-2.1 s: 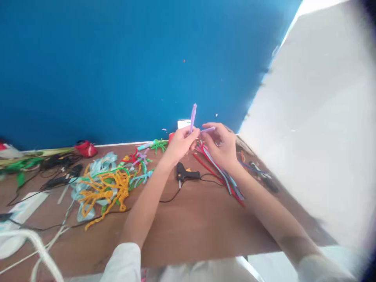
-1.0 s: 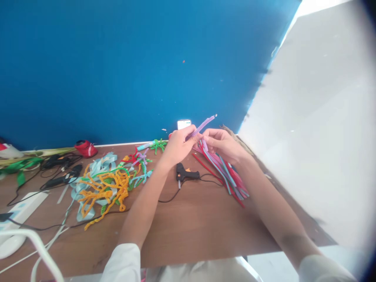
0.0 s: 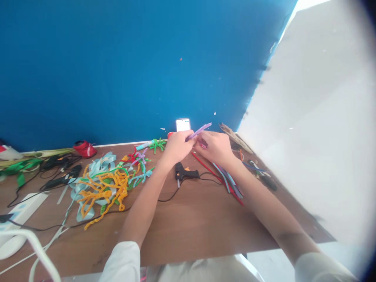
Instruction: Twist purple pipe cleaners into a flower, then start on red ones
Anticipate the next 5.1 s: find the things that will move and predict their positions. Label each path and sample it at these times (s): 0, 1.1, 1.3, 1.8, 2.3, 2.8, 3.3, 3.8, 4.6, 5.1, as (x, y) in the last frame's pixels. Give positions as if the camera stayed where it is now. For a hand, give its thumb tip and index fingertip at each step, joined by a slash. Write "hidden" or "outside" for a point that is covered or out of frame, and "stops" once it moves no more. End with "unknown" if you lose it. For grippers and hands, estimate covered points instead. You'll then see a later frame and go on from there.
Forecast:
purple pipe cleaners: (197, 132) (194, 129) (194, 128) (190, 126) (187, 123) (194, 128) (200, 134) (199, 133) (194, 128) (191, 126)
left hand: (196, 137)/(190, 145) (195, 132)/(193, 140) (196, 131)/(191, 141) (194, 129)/(190, 139) (196, 127)/(191, 137) (196, 131)/(192, 141) (195, 137)/(196, 142) (196, 135)/(192, 144) (194, 131)/(187, 141) (193, 128)/(190, 139)
right hand: (198, 142)/(201, 145) (195, 134)/(194, 133) (195, 134)/(195, 133) (196, 136)/(193, 137) (199, 138)/(192, 137) (194, 138)/(198, 141) (198, 142)/(200, 145) (198, 139)/(203, 144) (198, 131)/(193, 134) (195, 135)/(196, 135)

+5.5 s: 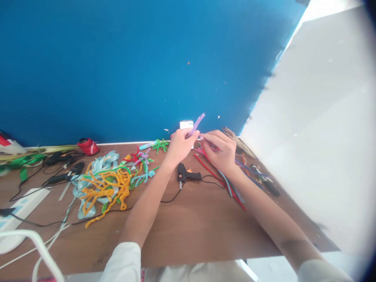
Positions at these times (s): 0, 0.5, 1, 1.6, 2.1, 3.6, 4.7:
purple pipe cleaners: (196, 127) (197, 127) (194, 127) (197, 127) (196, 127) (203, 137) (201, 134)
left hand: (200, 131)/(193, 142) (204, 132)/(199, 141) (203, 131)/(196, 141) (204, 130)/(199, 140) (210, 132)/(202, 141) (198, 145)/(196, 149) (198, 136)/(198, 143)
right hand: (204, 141)/(196, 139) (206, 136)/(202, 136) (205, 138)/(200, 139) (204, 134)/(204, 137) (205, 137)/(206, 144) (203, 146)/(204, 151) (203, 130)/(197, 145)

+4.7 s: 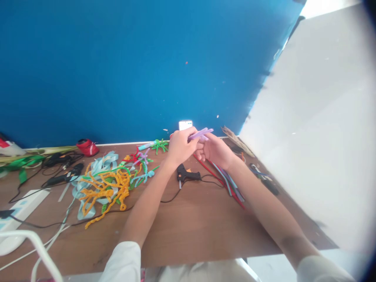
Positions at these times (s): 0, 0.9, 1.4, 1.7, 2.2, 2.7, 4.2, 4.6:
purple pipe cleaners: (200, 134) (199, 132) (194, 127) (197, 129) (202, 137) (198, 130) (200, 140) (199, 134)
right hand: (202, 130)/(196, 145) (199, 134)/(198, 143) (201, 138)/(200, 143) (207, 133)/(206, 141) (204, 133)/(203, 141) (201, 138)/(200, 138) (201, 146)/(203, 148) (200, 138)/(207, 146)

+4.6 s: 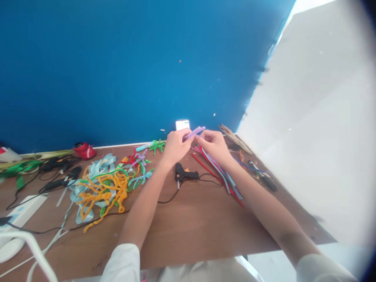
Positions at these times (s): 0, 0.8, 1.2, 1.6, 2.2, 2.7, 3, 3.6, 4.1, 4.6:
purple pipe cleaners: (194, 133) (193, 138) (194, 141) (191, 133) (198, 139) (192, 137) (192, 135) (198, 140) (193, 136) (192, 136)
left hand: (195, 134)/(190, 144) (190, 140)/(194, 142) (190, 139)/(193, 142) (193, 135)/(189, 142) (193, 135)/(193, 140) (193, 135)/(191, 139) (194, 135)/(191, 141) (197, 141)/(196, 144) (195, 135)/(192, 141) (194, 135)/(194, 139)
right hand: (195, 137)/(203, 145) (196, 137)/(197, 137) (195, 139)/(197, 141) (198, 140)/(198, 143) (196, 136)/(196, 141) (195, 138)/(195, 136) (194, 139)/(195, 138) (200, 143)/(194, 136) (197, 134)/(196, 136) (197, 134)/(201, 143)

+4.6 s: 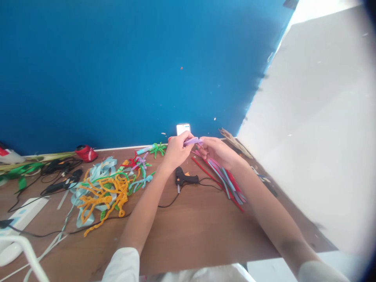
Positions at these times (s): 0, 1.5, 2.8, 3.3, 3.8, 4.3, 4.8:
purple pipe cleaners: (193, 141) (189, 137) (195, 143) (196, 146) (195, 145) (195, 151) (195, 148)
left hand: (195, 140)/(195, 145) (196, 136)/(192, 143) (199, 140)/(197, 144) (201, 141)/(199, 146) (200, 141)/(198, 145) (204, 146)/(201, 151) (199, 141)/(197, 144)
right hand: (198, 140)/(201, 148) (200, 138)/(199, 142) (203, 139)/(204, 147) (205, 138)/(205, 145) (204, 139)/(203, 147) (205, 147)/(205, 155) (203, 138)/(204, 148)

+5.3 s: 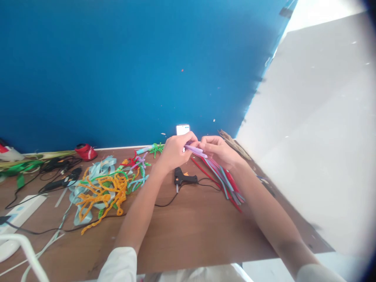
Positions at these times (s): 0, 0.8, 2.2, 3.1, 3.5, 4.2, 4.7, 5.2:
purple pipe cleaners: (194, 150) (189, 142) stops
left hand: (196, 143)/(194, 148) (201, 141)/(196, 148) (199, 139)/(194, 145) (196, 136)/(192, 142) (197, 140)/(192, 147) (194, 137)/(191, 143) (195, 139)/(192, 145) (193, 139)/(185, 149)
right hand: (200, 144)/(207, 151) (201, 146)/(202, 149) (199, 141)/(200, 144) (201, 134)/(200, 145) (196, 142)/(201, 149) (198, 139)/(196, 146) (197, 141)/(200, 147) (195, 145)/(199, 153)

